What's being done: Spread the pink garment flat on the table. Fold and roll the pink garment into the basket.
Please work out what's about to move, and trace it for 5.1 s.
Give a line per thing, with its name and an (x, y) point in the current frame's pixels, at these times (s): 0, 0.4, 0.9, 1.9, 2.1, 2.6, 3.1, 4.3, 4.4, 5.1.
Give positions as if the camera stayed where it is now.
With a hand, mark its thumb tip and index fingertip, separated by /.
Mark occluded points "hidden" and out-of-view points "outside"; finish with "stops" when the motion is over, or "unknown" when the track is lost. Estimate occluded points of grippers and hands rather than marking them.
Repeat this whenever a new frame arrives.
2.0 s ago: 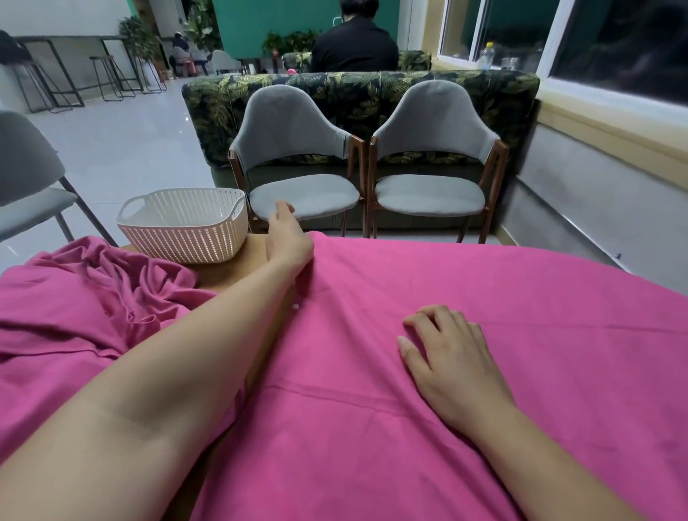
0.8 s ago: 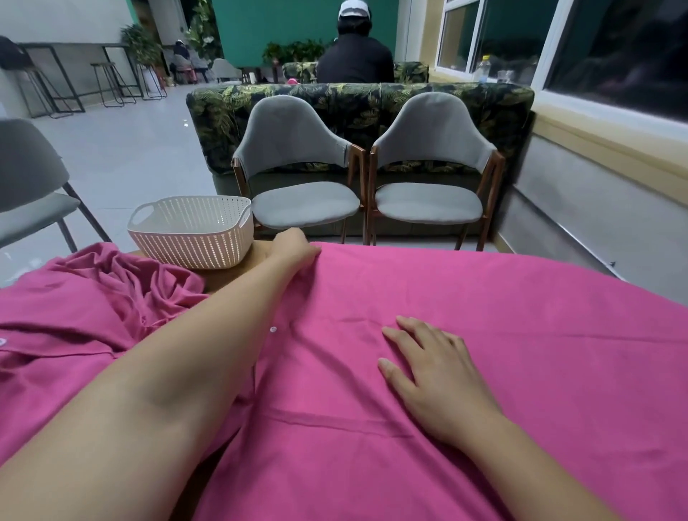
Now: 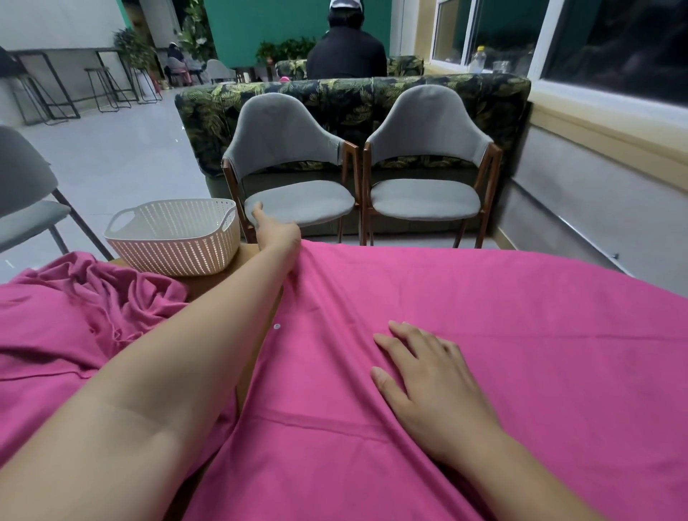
flat pink garment: (468, 376) (472, 386) (481, 418) (481, 418) (481, 418) (481, 418) (547, 468) outside outside outside
crumpled pink garment: (59, 344) (59, 344) (59, 344) (30, 407) (16, 406) (4, 400) stops
left hand: (292, 230)/(263, 206) (332, 262)/(318, 245) (300, 332)/(298, 300) (106, 371)/(108, 375) (157, 351)/(154, 344) (293, 436)/(298, 379) outside/(315, 486) outside outside outside
right hand: (380, 366)/(378, 331) (379, 369)/(378, 334) (377, 376)/(378, 338) (386, 384)/(388, 345) (387, 383)/(390, 345) (389, 399)/(389, 356) outside/(467, 459) outside outside outside

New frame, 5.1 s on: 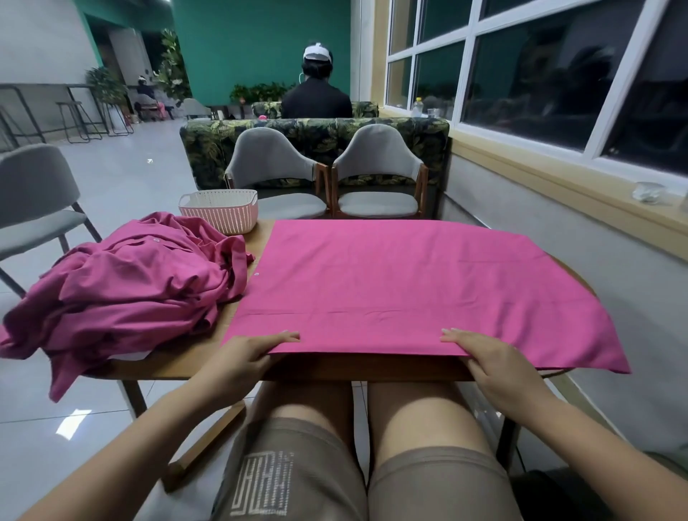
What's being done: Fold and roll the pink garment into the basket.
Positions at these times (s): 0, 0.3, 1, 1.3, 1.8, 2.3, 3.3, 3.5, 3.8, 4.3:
flat pink garment: (416, 288) (417, 292) (420, 302) (413, 312) (413, 296) (413, 313) (417, 308) (413, 325) (411, 327) (415, 305)
left hand: (276, 355)/(298, 337) (285, 305)/(283, 309) (288, 326)/(298, 320) (281, 344)/(289, 339) (290, 301)/(296, 294) (284, 339)/(293, 330) (285, 316)/(291, 307) (280, 343)/(288, 331) (273, 358)/(285, 346) (286, 309)/(290, 296)
right hand: (469, 360)/(443, 338) (444, 291)/(456, 302) (440, 323)/(433, 315) (449, 347)/(442, 337) (425, 298)/(421, 294) (448, 346)/(440, 334) (433, 309)/(429, 301) (445, 334)/(437, 325) (454, 348)/(446, 339) (426, 300)/(421, 292)

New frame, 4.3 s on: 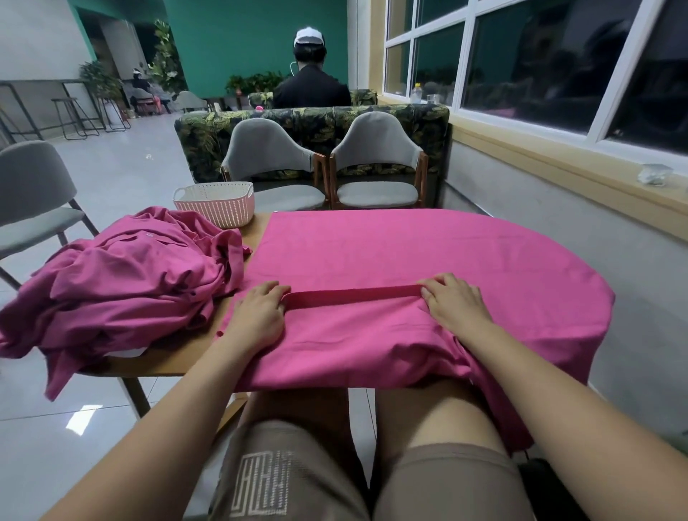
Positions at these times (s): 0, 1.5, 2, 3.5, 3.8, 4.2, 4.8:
flat pink garment: (414, 295) (415, 303) (412, 320) (407, 323) (386, 293) (379, 280) (379, 287)
left hand: (283, 303)/(288, 290) (283, 305)/(287, 292) (273, 348)/(284, 330) (260, 299)/(280, 284) (254, 196)/(260, 207) (264, 172)/(274, 175) (284, 222)/(285, 224)
right hand: (425, 291)/(420, 283) (430, 292)/(425, 284) (452, 335)/(445, 323) (466, 282)/(461, 292) (471, 178)/(469, 196) (422, 155)/(430, 167) (397, 211)/(403, 219)

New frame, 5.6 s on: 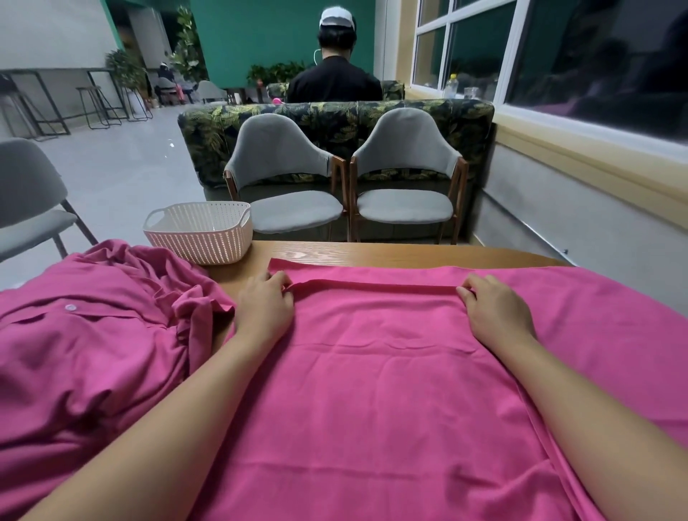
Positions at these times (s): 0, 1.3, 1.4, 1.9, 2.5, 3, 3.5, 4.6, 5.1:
flat pink garment: (425, 392) (415, 372) (415, 368) (417, 364) (414, 371) (414, 368) (419, 364) (424, 363) (427, 364)
left hand: (287, 292)/(288, 288) (274, 272)/(274, 271) (273, 270)/(272, 269) (273, 263)/(270, 267) (271, 262)/(267, 262) (265, 262)/(265, 254) (394, 255)/(393, 256) (429, 260)/(422, 261) (425, 259)/(421, 257)
right hand: (463, 287)/(468, 294) (462, 265)/(465, 274) (461, 265)/(465, 274) (467, 261)/(467, 270) (461, 261)/(464, 266) (459, 261)/(463, 265) stops

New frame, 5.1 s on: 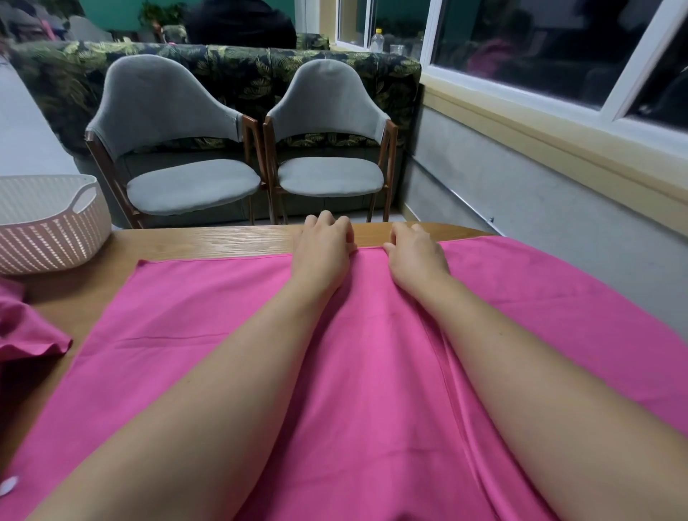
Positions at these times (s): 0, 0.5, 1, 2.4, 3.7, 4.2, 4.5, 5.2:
flat pink garment: (360, 371) (378, 388) (383, 391) (395, 393) (403, 374) (408, 365) (407, 360) (402, 362)
right hand: (389, 242)/(394, 243) (454, 323)/(467, 323) (443, 335)/(454, 338) (488, 339)/(510, 324) (583, 230)/(585, 234) (555, 218)/(561, 225) (538, 226)/(550, 231) (552, 227)/(557, 231)

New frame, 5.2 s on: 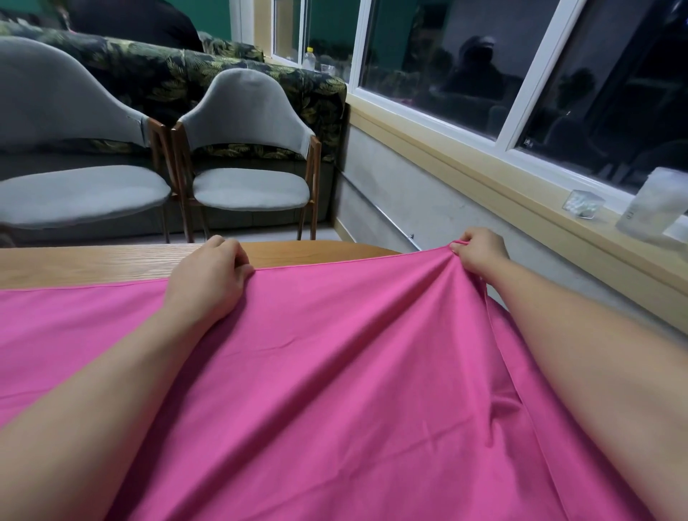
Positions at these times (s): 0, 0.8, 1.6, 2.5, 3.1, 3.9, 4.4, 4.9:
flat pink garment: (306, 392) (308, 417) (307, 425) (313, 422) (304, 445) (256, 436) (259, 384) (253, 391)
left hand: (251, 264)/(243, 265) (289, 286)/(272, 287) (296, 286)/(271, 294) (294, 288)/(270, 296) (265, 330)/(255, 315) (144, 355)/(142, 311) (154, 297)/(152, 267) (136, 333)/(136, 297)
right hand: (452, 246)/(457, 250) (494, 331)/(517, 338) (527, 330)/(544, 347) (563, 343)/(574, 362) (404, 348)/(402, 330) (304, 338)/(319, 299) (287, 292)/(305, 265) (295, 295)/(313, 273)

